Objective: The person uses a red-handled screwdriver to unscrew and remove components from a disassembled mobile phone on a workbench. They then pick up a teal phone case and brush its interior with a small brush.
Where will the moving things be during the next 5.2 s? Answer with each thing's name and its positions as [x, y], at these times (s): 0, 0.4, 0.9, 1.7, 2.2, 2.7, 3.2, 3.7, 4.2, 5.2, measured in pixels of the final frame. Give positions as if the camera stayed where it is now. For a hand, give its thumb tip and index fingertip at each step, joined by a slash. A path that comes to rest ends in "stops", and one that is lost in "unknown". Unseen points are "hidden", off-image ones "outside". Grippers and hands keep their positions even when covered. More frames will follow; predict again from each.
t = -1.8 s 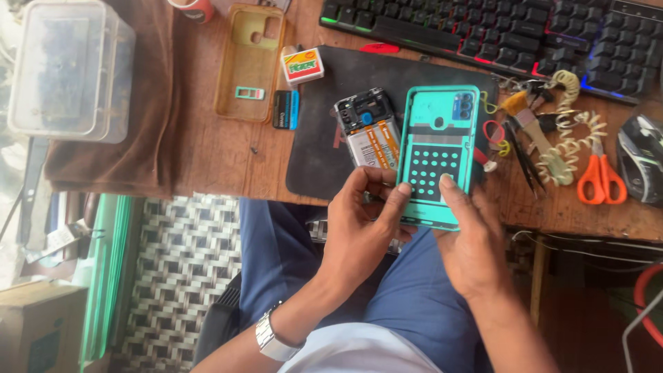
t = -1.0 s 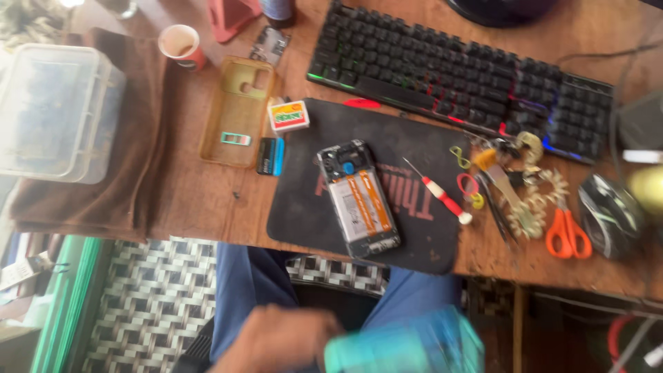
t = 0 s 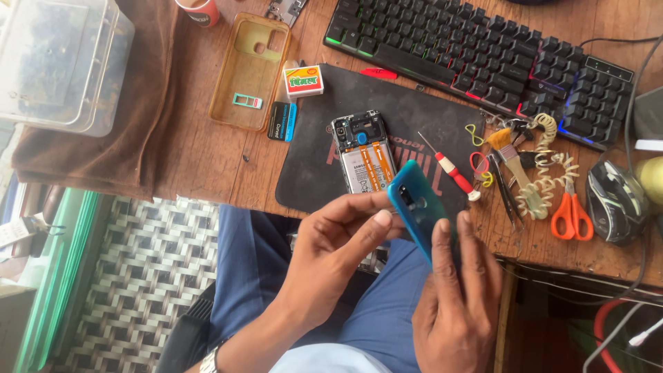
teal phone back cover: [427, 218] [429, 226] [429, 225] [370, 203] [372, 187] [353, 194] [354, 194] stops
small pale-handled brush: [518, 170] [518, 170] [518, 170] [518, 170] [514, 156] [561, 129] [513, 157] [429, 177] [433, 174] [440, 176]
left hand: [384, 220]/[395, 201] [382, 209]/[389, 201] [386, 195]/[397, 184] [372, 195]/[338, 138] [376, 178]/[377, 146] [360, 185]/[360, 139] [361, 183]/[362, 137] [365, 185]/[362, 135] [365, 186]/[365, 136] [367, 186]/[366, 131]
right hand: [440, 270]/[438, 226] [431, 262]/[417, 229] [399, 267]/[404, 229] [516, 183]/[523, 169] [510, 163]/[525, 152] [550, 133]/[567, 120] [500, 164]/[494, 156] [396, 160]/[404, 161] [401, 164]/[408, 158] [396, 175]/[407, 167]

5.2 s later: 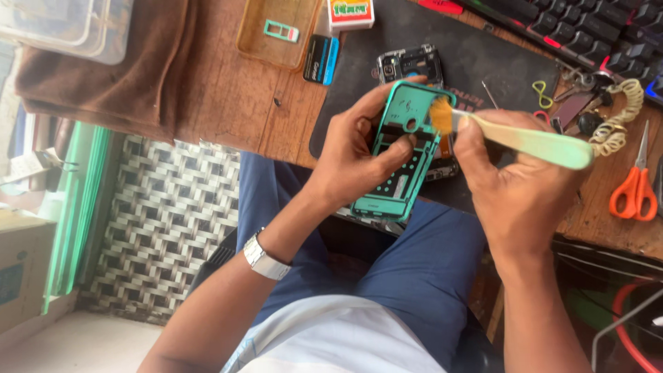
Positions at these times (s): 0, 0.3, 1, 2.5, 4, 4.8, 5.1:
small pale-handled brush: [510, 135] [493, 143] [505, 140] [462, 124] [424, 237] [407, 199] [427, 176]
left hand: [413, 141]/[421, 75] [409, 145]/[419, 81] [407, 148]/[423, 83] [412, 147]/[420, 72] [412, 134]/[409, 74] [416, 127]/[409, 69] [403, 102]/[411, 66]
right hand: [455, 130]/[468, 122] [458, 129]/[471, 123] [457, 125]/[466, 123] [427, 104]/[436, 102] [409, 226]/[412, 218] [380, 197]/[384, 188] [395, 164]/[399, 150]

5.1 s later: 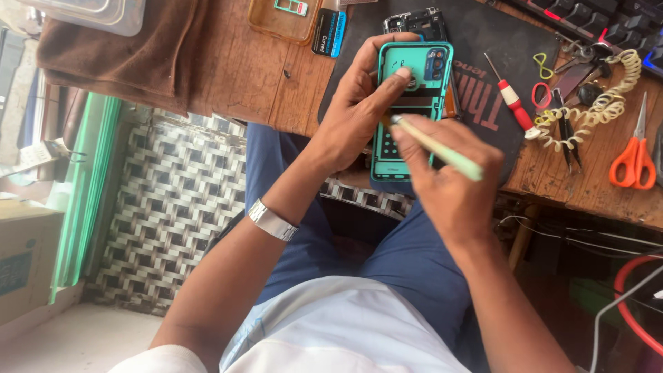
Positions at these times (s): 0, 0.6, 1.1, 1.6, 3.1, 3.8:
teal phone back cover: [410, 112] [408, 115] [408, 116] [410, 120] [404, 128] [392, 132]
small pale-handled brush: [432, 145] [447, 130] [527, 140] [503, 83] [491, 101] [472, 97]
left hand: [408, 74]/[416, 40] [406, 75]/[410, 44] [407, 79]/[415, 42] [410, 87]/[419, 48] [404, 93]/[410, 55] [392, 98]/[396, 61]
right hand: [401, 134]/[405, 120] [433, 118]/[435, 94] [486, 122]/[500, 95] [463, 80]/[464, 79] [454, 88]/[459, 84] [447, 94]/[449, 84]

